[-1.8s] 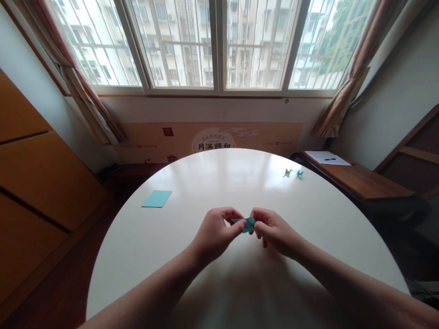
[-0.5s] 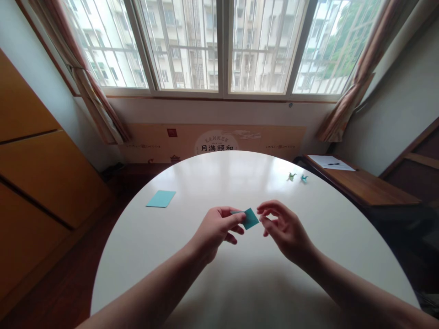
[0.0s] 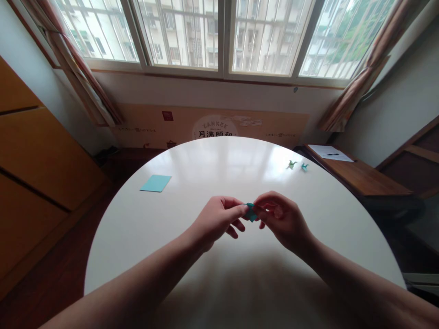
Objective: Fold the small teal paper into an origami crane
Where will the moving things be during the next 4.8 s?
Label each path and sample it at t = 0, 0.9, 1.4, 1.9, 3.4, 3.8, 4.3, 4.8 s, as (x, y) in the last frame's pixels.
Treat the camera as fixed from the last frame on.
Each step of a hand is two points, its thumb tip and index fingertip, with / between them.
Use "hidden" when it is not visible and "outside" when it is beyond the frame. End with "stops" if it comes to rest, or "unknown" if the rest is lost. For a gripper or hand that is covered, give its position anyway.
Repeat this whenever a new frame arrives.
small folded teal paper: (251, 212) (251, 213) (251, 215) (250, 215) (247, 221) stops
right hand: (254, 211)/(255, 209) (255, 216)/(253, 213) (252, 209)/(252, 212) (253, 208)/(251, 212) (249, 217)/(250, 223) (249, 217)/(251, 223) (248, 217)/(250, 225) (250, 217)/(254, 222)

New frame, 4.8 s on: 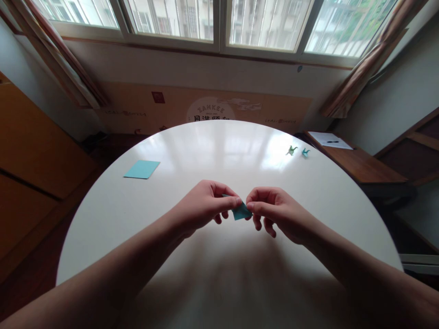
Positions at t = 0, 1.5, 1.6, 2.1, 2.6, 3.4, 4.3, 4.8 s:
small folded teal paper: (241, 211) (246, 195) (250, 201) (249, 229) (249, 230) stops
left hand: (245, 203)/(242, 209) (249, 201)/(244, 203) (253, 209)/(249, 212) (221, 211)/(221, 216) (229, 226)/(257, 243) (236, 245)/(264, 255) (236, 239)/(266, 251) (235, 245)/(257, 262)
right hand: (244, 207)/(249, 211) (250, 190)/(251, 196) (249, 192)/(251, 198) (245, 226)/(242, 229) (257, 239)/(254, 232) (260, 233)/(254, 235) stops

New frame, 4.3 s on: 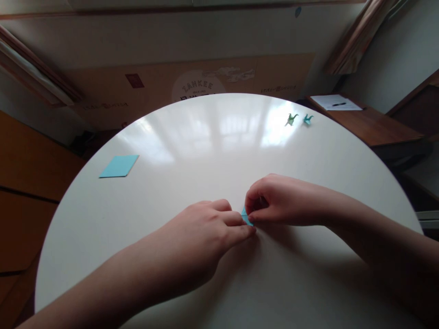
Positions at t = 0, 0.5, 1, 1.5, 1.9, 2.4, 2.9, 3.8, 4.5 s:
small folded teal paper: (246, 218) (248, 221) (247, 218) (249, 216) (247, 210) (249, 213) (243, 210) (247, 213) (253, 223)
left hand: (228, 234)/(264, 242) (228, 240)/(255, 255) (231, 239)/(258, 246) (236, 245)/(257, 234) (254, 254)/(255, 228) (261, 268)/(259, 230) (272, 283)/(256, 226) (272, 287)/(258, 227) (262, 269)/(265, 248)
right hand: (259, 220)/(254, 224) (256, 222)/(254, 225) (255, 218)/(257, 217) (271, 209)/(265, 215) (262, 218)/(255, 228) (265, 221)/(257, 230) (258, 209)/(259, 222) (274, 221)/(273, 233) (271, 229)/(264, 224)

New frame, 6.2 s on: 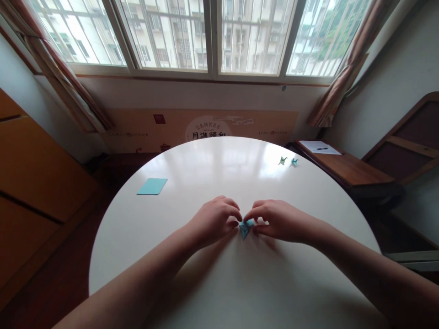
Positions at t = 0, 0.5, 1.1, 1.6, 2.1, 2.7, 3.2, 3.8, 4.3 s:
small folded teal paper: (245, 228) (239, 221) (240, 220) (246, 225) (247, 224) (245, 225) (245, 223) stops
left hand: (236, 223)/(243, 226) (233, 220)/(238, 221) (234, 219)/(241, 221) (238, 231)/(246, 236) (236, 233)/(248, 240) (234, 235)/(244, 245) (229, 235)/(240, 244) (233, 235)/(245, 238) (240, 243)/(250, 232)
right hand: (256, 229)/(247, 230) (248, 223)/(248, 226) (247, 223)/(243, 224) (254, 228)/(251, 232) (252, 227)/(254, 231) (252, 225)/(255, 231) (252, 223)/(255, 229) (252, 222)/(255, 228) (260, 215)/(258, 219)

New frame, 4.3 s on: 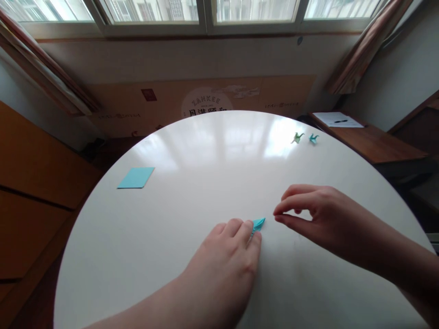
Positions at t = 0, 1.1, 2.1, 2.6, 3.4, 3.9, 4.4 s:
left hand: (247, 259)/(260, 239) (254, 259)/(262, 243) (260, 263)/(264, 247) (260, 262)/(264, 246) (262, 266)/(265, 250) (267, 266)/(266, 241) (269, 268)/(268, 241)
right hand: (275, 219)/(272, 225) (270, 229)/(263, 237) (270, 225)/(261, 229) (272, 229)/(264, 238) (275, 222)/(265, 227) (272, 217)/(262, 220) (270, 225)/(264, 229)

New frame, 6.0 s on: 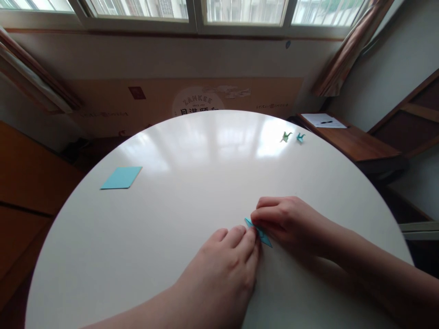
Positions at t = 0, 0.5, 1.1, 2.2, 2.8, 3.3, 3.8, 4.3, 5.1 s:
small folded teal paper: (259, 233) (260, 232) (260, 231) (256, 241) (230, 165) (238, 186) (235, 184) (241, 185) (239, 187)
left hand: (253, 273)/(261, 250) (252, 272)/(264, 249) (262, 284)/(260, 237) (253, 244)/(249, 242) (226, 174)/(230, 184) (230, 187)/(222, 177) (232, 191)/(237, 181) (236, 195)/(246, 197) (236, 186)/(236, 195)
right hand: (260, 224)/(260, 233) (257, 217)/(254, 226) (267, 227)/(264, 235) (265, 234)/(260, 234) (229, 184)/(226, 186) (235, 195)/(238, 205) (233, 193)/(230, 202) (239, 194)/(230, 204) (241, 187)/(229, 200)

